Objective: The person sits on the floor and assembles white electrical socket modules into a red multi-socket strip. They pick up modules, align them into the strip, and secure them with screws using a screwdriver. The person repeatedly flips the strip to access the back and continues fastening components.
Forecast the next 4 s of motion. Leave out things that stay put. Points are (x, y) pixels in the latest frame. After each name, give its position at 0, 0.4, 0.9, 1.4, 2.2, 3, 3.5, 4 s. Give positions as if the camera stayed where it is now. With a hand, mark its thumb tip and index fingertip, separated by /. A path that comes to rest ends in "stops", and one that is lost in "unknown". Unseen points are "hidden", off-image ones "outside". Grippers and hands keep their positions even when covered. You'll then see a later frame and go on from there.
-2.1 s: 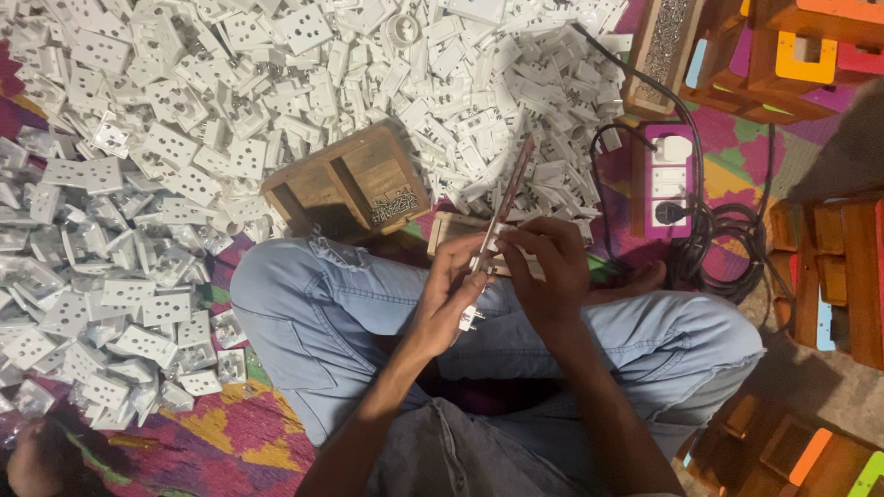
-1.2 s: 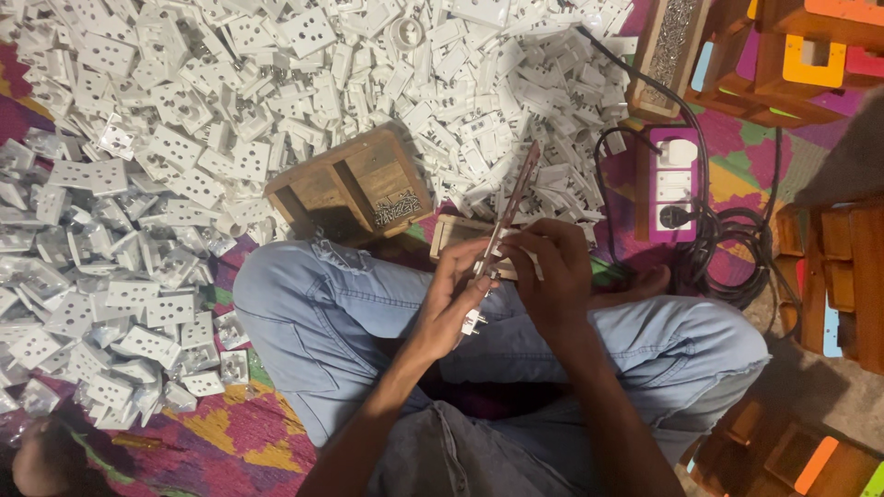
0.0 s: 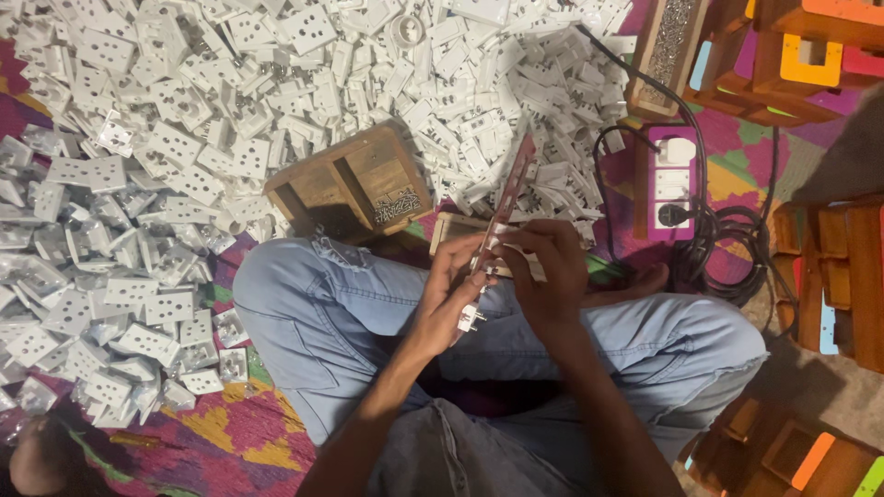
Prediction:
red socket strip with white modules: (495, 233) (484, 229) (458, 218) (471, 223) (492, 230) (483, 279) (503, 302) (514, 318)
left hand: (482, 275)/(480, 239) (472, 266)/(470, 232) (425, 246)/(440, 210) (441, 255)/(453, 225) (485, 287)/(474, 232) (491, 313)/(499, 269) (498, 331)/(495, 300) (498, 352)/(502, 314)
right hand: (502, 246)/(509, 237) (553, 223)/(554, 213) (638, 200)/(629, 192) (512, 246)/(515, 213) (506, 245)/(516, 234) (490, 296)/(481, 271) (523, 313)/(511, 294) (532, 298)/(521, 288)

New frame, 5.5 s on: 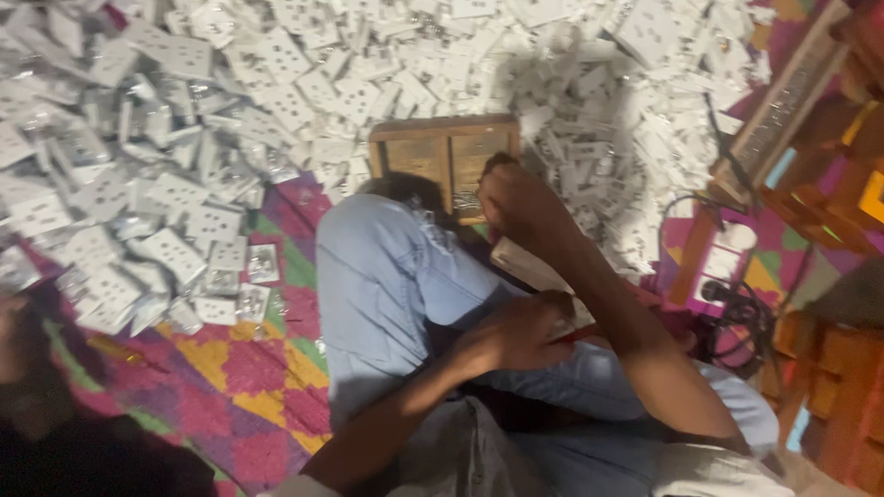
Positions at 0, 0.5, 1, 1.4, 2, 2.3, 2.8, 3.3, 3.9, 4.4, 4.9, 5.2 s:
red socket strip with white modules: (587, 331) (572, 262) (574, 263) (573, 262) (583, 263) (595, 261) (362, 154) (362, 142) (377, 146) stops
left hand: (567, 351)/(571, 316) (556, 313)/(568, 269) (553, 315)/(569, 273) (553, 311)/(571, 276) (565, 316)/(599, 279) (576, 315)/(595, 270) (329, 217)/(334, 154) (324, 207)/(336, 149) (341, 205)/(353, 148) (346, 207)/(356, 155) stops
right hand: (486, 208)/(491, 209) (615, 294)/(612, 283) (602, 288)/(597, 282) (598, 291)/(590, 289) (603, 277)/(680, 235) (635, 279)/(665, 267) (472, 228)/(457, 212) (408, 192)/(392, 196) (421, 194)/(400, 177) (415, 177)/(396, 179) (416, 171)/(396, 174) (420, 154)/(404, 164)

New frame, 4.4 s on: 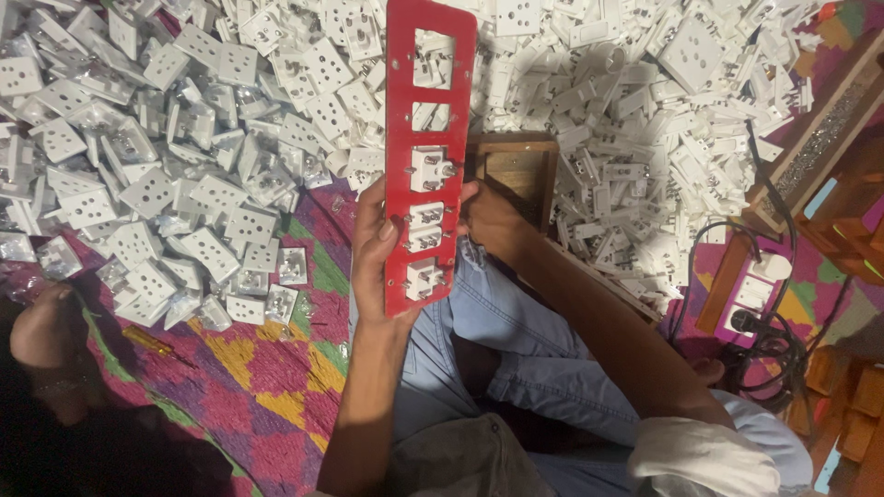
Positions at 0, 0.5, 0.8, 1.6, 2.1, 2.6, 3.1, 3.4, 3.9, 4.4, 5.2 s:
red socket strip with white modules: (427, 163) (427, 168) (429, 167) (625, 283) (635, 298) stops
left hand: (390, 224)/(400, 171) (394, 227)/(404, 171) (394, 227)/(404, 174) (588, 324)/(602, 285) (594, 333)/(616, 294) (593, 333)/(616, 295) (596, 333)/(618, 295) (598, 335)/(619, 297) (597, 334)/(619, 297) (596, 334)/(618, 297) (595, 331)/(611, 298)
right hand: (450, 191)/(431, 193) (449, 184)/(430, 186) (455, 169)/(439, 177) (646, 310)/(658, 309) (643, 311)/(650, 308) (640, 311)/(654, 309) (635, 311)/(657, 309) (637, 313)/(660, 311) (637, 313)/(658, 311) (634, 312)/(655, 308) (629, 310)/(646, 307)

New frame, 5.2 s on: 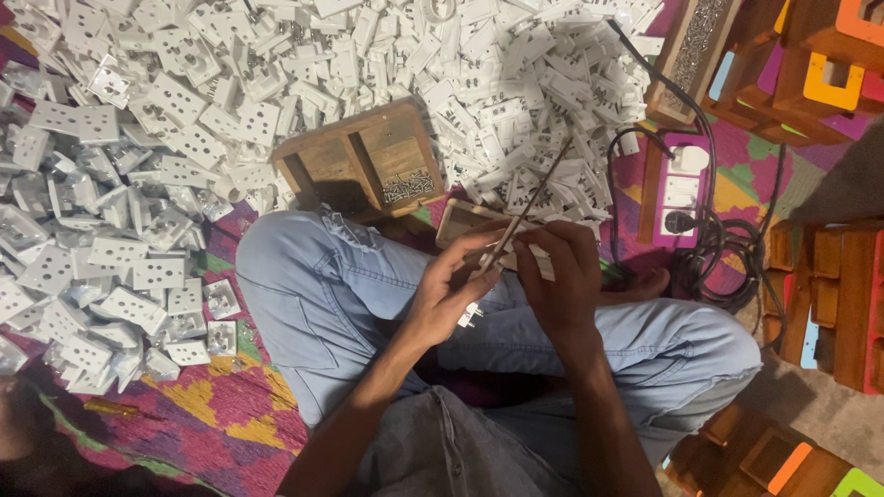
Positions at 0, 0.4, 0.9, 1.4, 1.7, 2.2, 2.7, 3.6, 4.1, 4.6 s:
right hand: (519, 245)/(528, 237) (525, 237)/(537, 230) (526, 241)/(540, 218) (528, 237)/(540, 219) (529, 237)/(542, 218) (523, 236)/(533, 220) (525, 234)/(539, 217) (526, 233)/(536, 216) (529, 230)/(538, 214) (519, 240)/(532, 223)

